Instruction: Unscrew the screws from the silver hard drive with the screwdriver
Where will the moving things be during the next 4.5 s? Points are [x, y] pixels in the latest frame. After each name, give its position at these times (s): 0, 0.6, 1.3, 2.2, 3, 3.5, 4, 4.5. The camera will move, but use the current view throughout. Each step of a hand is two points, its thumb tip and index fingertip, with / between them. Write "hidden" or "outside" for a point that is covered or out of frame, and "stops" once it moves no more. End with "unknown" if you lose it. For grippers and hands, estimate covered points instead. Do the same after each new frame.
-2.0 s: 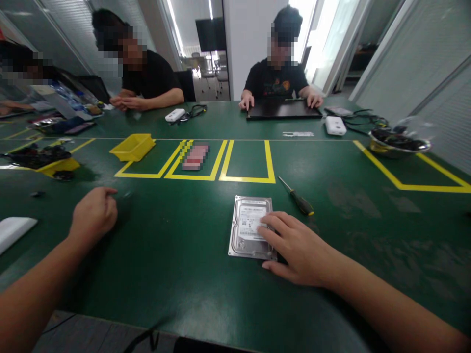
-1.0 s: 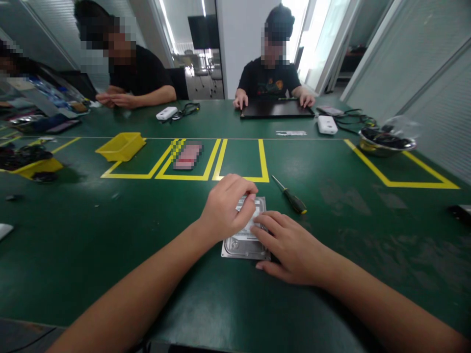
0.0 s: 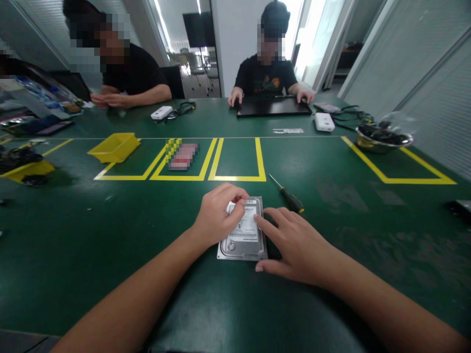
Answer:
left hand: [241, 201]/[247, 201] [249, 208]/[254, 208] [260, 216]/[263, 219] [262, 222]/[265, 226] [261, 218]/[263, 226] [261, 219]/[263, 225] [259, 218]/[259, 222] [262, 219]/[259, 222]
right hand: [258, 268]/[255, 218] [255, 270]/[252, 218] [258, 269]/[255, 221] [270, 231]/[271, 231] stops

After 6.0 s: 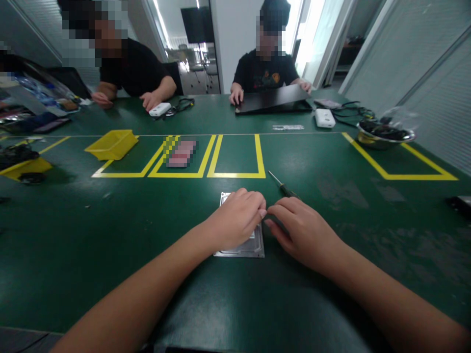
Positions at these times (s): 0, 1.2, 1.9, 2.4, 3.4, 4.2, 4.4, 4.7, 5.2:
tiny metal screw: hidden [270, 215] [270, 213] [270, 213] hidden hidden hidden hidden [261, 221]
left hand: [266, 210]/[262, 215] [269, 215]/[267, 218] [270, 213]/[267, 216] [269, 214]/[267, 217] [258, 213]/[255, 215] [260, 214]/[259, 218] [260, 214]/[259, 220] [260, 215]/[261, 220] [260, 218]/[261, 223]
right hand: [269, 221]/[269, 221] [275, 221]/[272, 222] [276, 218]/[272, 220] [276, 220]/[272, 221] [277, 217]/[274, 220] [279, 218]/[277, 221] [275, 222]/[277, 226] stops

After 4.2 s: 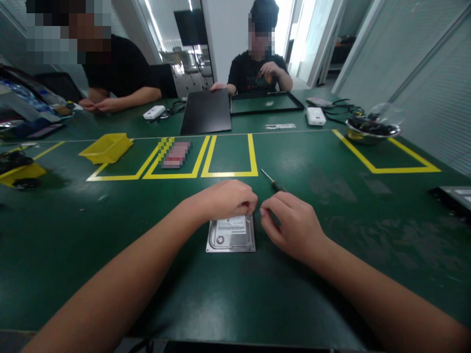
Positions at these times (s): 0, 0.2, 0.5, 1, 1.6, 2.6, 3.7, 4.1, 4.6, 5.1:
black and yellow screwdriver: [277, 188] [277, 188] [277, 188] [277, 188] [277, 188] [277, 188] [282, 187] [289, 174] [299, 185] [285, 195]
left hand: [249, 209]/[249, 214] [249, 210]/[249, 215] [250, 210]/[250, 215] [249, 213]/[250, 218] [249, 215]/[252, 218] [247, 222]/[249, 213] [245, 234]/[243, 225] [245, 237]/[243, 223] stops
right hand: [265, 212]/[265, 215] [263, 217]/[266, 220] [265, 216]/[268, 220] [266, 216]/[269, 219] [266, 215]/[267, 218] [269, 210]/[272, 214] [285, 196]/[285, 189] [294, 173]/[295, 170] [321, 166]/[311, 168] [290, 190]/[288, 181]

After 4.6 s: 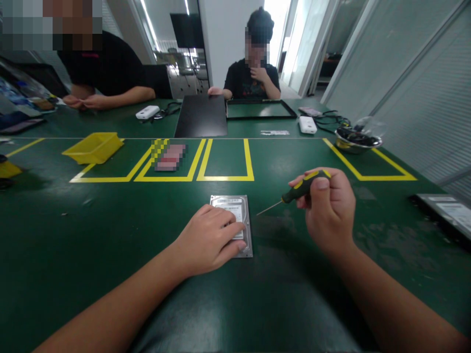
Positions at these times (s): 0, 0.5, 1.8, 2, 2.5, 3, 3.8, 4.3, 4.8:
black and yellow screwdriver: [296, 191] [283, 201] [290, 194] [281, 193] [280, 198] [278, 200] [278, 201] stops
left hand: [244, 244]/[244, 231] [244, 243]/[245, 230] [244, 238]/[243, 231] [249, 230]/[248, 226] [257, 216]/[252, 220] [259, 213]/[256, 219] [250, 215]/[248, 218] [249, 217]/[248, 219] [250, 218]/[249, 222]
right hand: [320, 175]/[309, 177] [290, 197]/[289, 188] [290, 189]/[288, 179] [275, 196]/[277, 186] [273, 202]/[275, 192] [271, 203]/[273, 194] [270, 205]/[274, 195] stops

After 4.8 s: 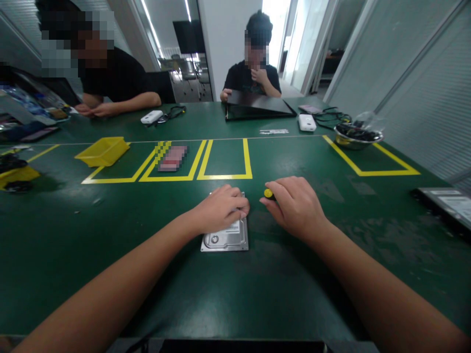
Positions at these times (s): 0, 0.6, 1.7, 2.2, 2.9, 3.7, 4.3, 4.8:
black and yellow screwdriver: [269, 195] [269, 196] [277, 192] [275, 195] [266, 198] [256, 201] [236, 188] [229, 188]
left hand: [244, 212]/[243, 216] [246, 215]/[245, 218] [237, 227]/[242, 220] [236, 232]/[243, 221] [234, 231]/[241, 221] [233, 232]/[240, 221] [232, 231]/[239, 221] [229, 228]/[238, 219]
right hand: [262, 199]/[266, 191] [262, 200]/[267, 192] [268, 197]/[270, 186] [282, 190]/[281, 177] [272, 195]/[272, 182] [256, 202]/[256, 188] [231, 197]/[232, 186] [229, 192]/[218, 187]

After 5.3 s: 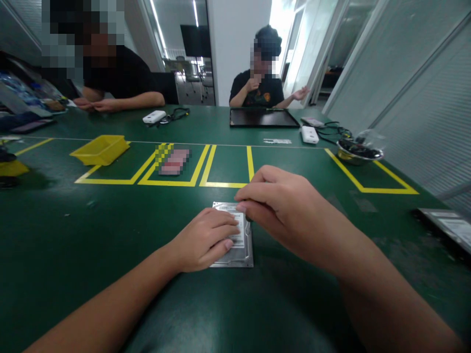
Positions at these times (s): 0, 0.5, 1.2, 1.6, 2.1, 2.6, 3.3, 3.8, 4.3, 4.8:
right hand: [241, 203]/[241, 209] [260, 200]/[250, 205] [269, 202]/[251, 205] [264, 201]/[247, 203] [245, 196]/[252, 192] [251, 194]/[250, 196] [252, 200]/[252, 202] [266, 198]/[251, 196] [270, 198]/[252, 198] [264, 195]/[255, 192]

